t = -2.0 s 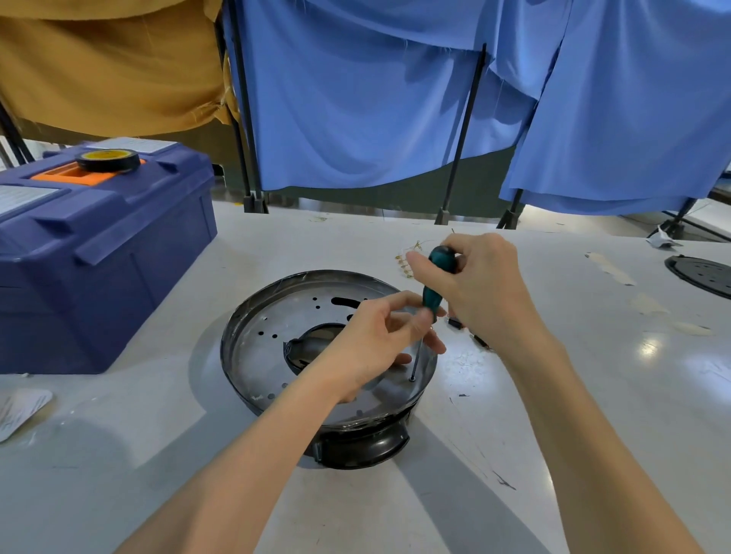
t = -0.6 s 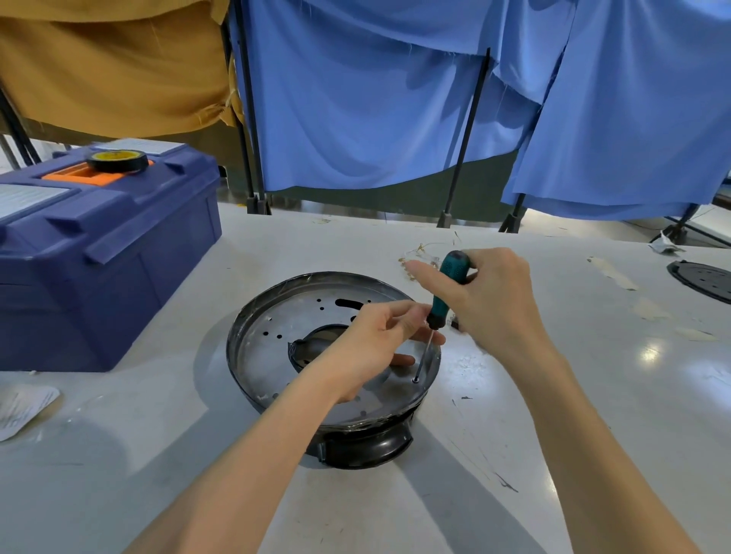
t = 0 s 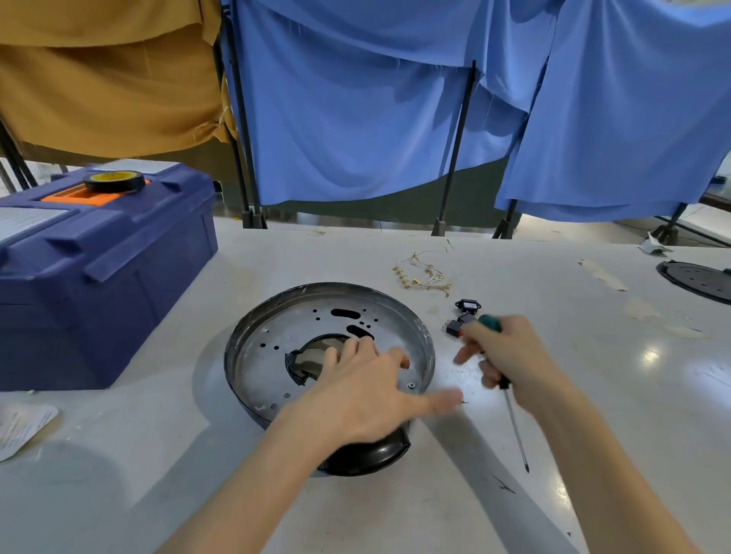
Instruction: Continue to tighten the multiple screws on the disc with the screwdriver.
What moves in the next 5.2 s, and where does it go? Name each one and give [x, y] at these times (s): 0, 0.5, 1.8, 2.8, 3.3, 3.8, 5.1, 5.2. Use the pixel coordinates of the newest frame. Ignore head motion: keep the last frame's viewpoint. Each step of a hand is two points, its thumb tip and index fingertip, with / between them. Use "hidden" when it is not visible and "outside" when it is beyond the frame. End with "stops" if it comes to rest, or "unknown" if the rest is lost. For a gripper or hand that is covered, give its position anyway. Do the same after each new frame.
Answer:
teal-handled screwdriver: [505, 386] [482, 411] [485, 386] [470, 356] [468, 345] [464, 342] [450, 355] [446, 348]
round black housing with perforated metal disc: [329, 366] [324, 364] [358, 347] [356, 332] [360, 323] [362, 318] [377, 271] [374, 274]
left hand: [464, 395]/[410, 379] [419, 396]/[392, 404] [405, 418]/[407, 402] [384, 402]/[383, 365] [359, 385]/[373, 353] [369, 370]/[374, 342] [391, 323]/[366, 289] [397, 315]/[370, 274]
right hand: [468, 332]/[469, 346] [437, 360]/[440, 375] [451, 348]/[460, 350] [441, 325]/[460, 318] [438, 312]/[458, 309] [434, 302]/[452, 304] [407, 322]/[409, 319] [407, 309]/[406, 303]

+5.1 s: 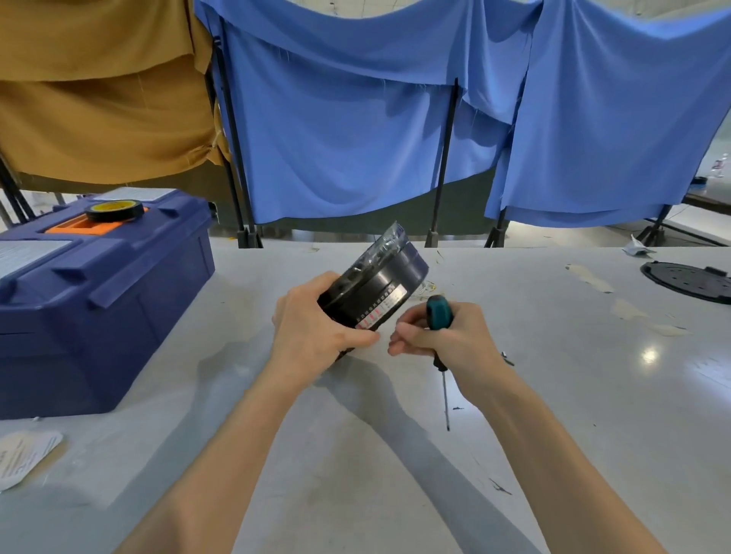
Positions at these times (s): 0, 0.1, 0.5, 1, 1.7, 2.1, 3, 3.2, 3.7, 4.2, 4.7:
teal-handled screwdriver: [441, 362] [436, 356] [424, 338] [409, 325] [418, 325] [408, 340] [418, 378] [422, 406] [432, 413] [446, 402] [470, 377]
round black housing with perforated metal disc: [368, 286] [365, 289] [357, 286] [359, 288] [363, 288] [369, 288] [352, 296] [344, 312] [351, 336] stops
small silver screw: hidden [392, 314] [388, 288] [376, 275] hidden hidden hidden hidden [411, 371] hidden hidden
left hand: [382, 335]/[358, 303] [388, 327]/[361, 289] [376, 298]/[350, 270] [377, 294]/[351, 268] [388, 301]/[358, 269] [400, 305]/[370, 275] [404, 328]/[377, 312] [386, 346]/[382, 328] [391, 383]/[387, 376] [393, 389]/[383, 376] [392, 398]/[385, 381]
right hand: [398, 333]/[401, 330] [398, 320]/[396, 315] [393, 296]/[391, 291] [376, 281]/[376, 282] [382, 277]/[389, 283] [381, 289]/[391, 294] [401, 354]/[397, 324] [397, 366]/[398, 355] [407, 411]/[401, 371] [434, 367]/[434, 357] [463, 345]/[463, 328]

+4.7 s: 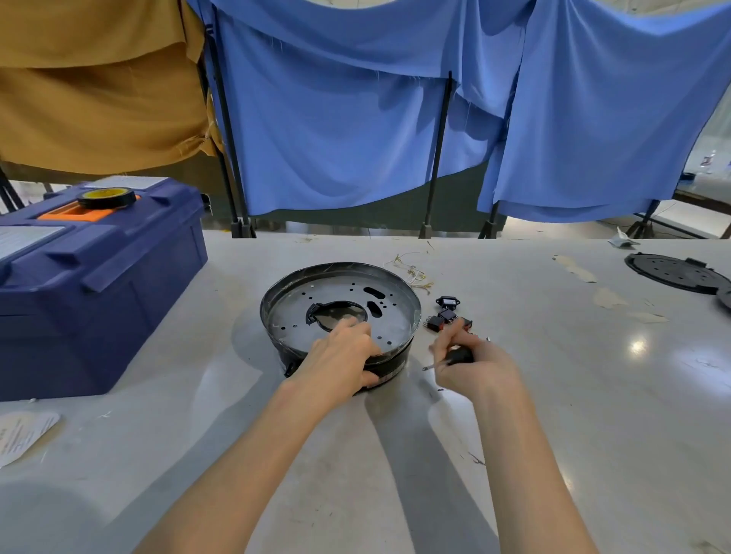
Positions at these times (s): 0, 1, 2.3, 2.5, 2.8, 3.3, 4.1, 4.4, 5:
teal-handled screwdriver: [453, 358] [421, 303] [384, 299] [382, 301] [378, 299] [379, 294] [383, 294] [378, 295] [391, 297]
small silver screw: hidden [381, 355] [368, 336] [368, 336] [366, 335] [367, 336] stops
left hand: [379, 378]/[373, 362] [375, 357]/[380, 357] [394, 319]/[394, 309] [391, 319]/[393, 311] [396, 317]/[399, 299] [396, 302]/[400, 290] [395, 307]/[393, 290] [389, 305]/[395, 288] [392, 311]/[401, 300]
right hand: [447, 327]/[448, 311] [425, 251]/[430, 270] [383, 231]/[361, 239] [389, 227]/[355, 232] [371, 258]/[365, 247] [360, 262]/[372, 250] [366, 268]/[375, 253] [363, 257]/[358, 252] [373, 251]/[373, 252]

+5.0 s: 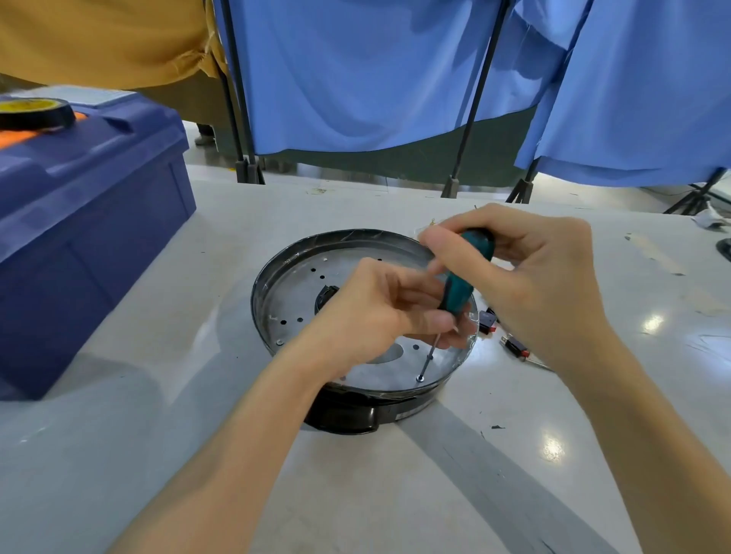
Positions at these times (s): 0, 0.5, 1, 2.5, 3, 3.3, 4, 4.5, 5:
teal-handled screwdriver: [450, 306] [434, 310] [440, 308] stops
left hand: [445, 321]/[460, 307] [434, 323]/[454, 311] [439, 314]/[451, 294] [450, 325]/[456, 305] [434, 322]/[455, 309] [449, 324]/[454, 305] [455, 321]/[454, 307] [446, 318]/[459, 302] [448, 315]/[468, 312]
right hand: [434, 234]/[431, 233] [437, 240]/[410, 235] [427, 246]/[416, 234] [415, 235]/[423, 237] [429, 234]/[414, 219] [412, 239]/[419, 236] [415, 240]/[428, 236] [416, 241]/[424, 232] [433, 239]/[418, 230]

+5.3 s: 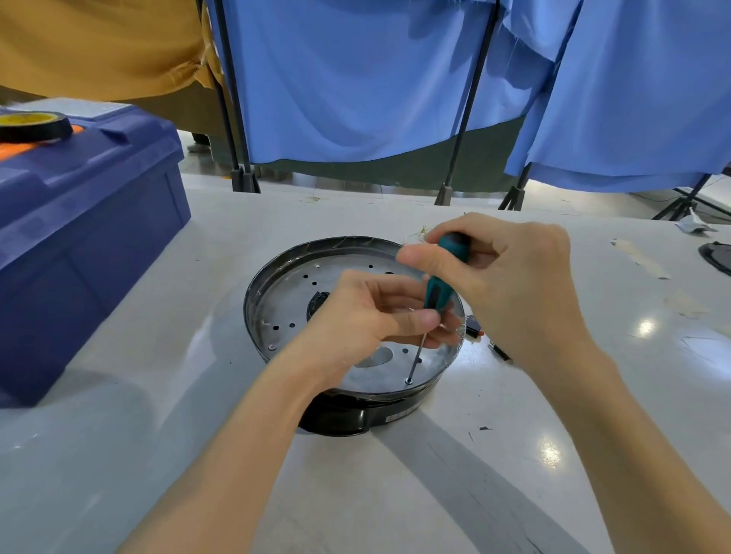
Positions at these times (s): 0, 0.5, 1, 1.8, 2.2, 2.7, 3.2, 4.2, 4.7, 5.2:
left hand: [435, 318]/[449, 305] [434, 326]/[453, 314] [426, 316]/[449, 312] [429, 315]/[455, 311] [437, 318]/[461, 319] [436, 313]/[459, 319] [434, 296]/[461, 315] [429, 314]/[454, 311] stops
right hand: [411, 247]/[421, 241] [411, 243]/[405, 236] [415, 257]/[395, 230] [419, 253]/[402, 221] [413, 251]/[424, 237] [399, 243]/[414, 243] [390, 258]/[430, 253] [402, 243]/[401, 239] [414, 251]/[400, 235] [403, 253]/[410, 249]

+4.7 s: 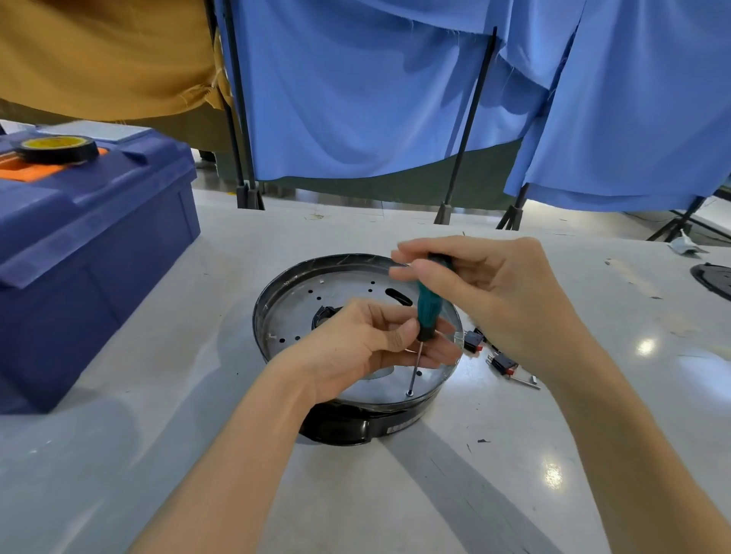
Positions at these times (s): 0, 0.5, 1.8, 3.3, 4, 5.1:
teal-handled screwdriver: [426, 327] [432, 326] [434, 325] [437, 326] [555, 313] [482, 348]
round black housing with perforated metal disc: [358, 342] [358, 342] [358, 342] [358, 342] [358, 342] [361, 382]
left hand: [427, 320]/[454, 325] [431, 323]/[457, 325] [433, 321]/[456, 322] [422, 298]/[450, 329] [401, 306]/[411, 307] [405, 391]/[414, 325]
right hand: [415, 270]/[402, 255] [405, 271]/[412, 267] [408, 264]/[432, 268] [422, 261]/[443, 261] [501, 221]/[511, 242] [476, 343]/[489, 348]

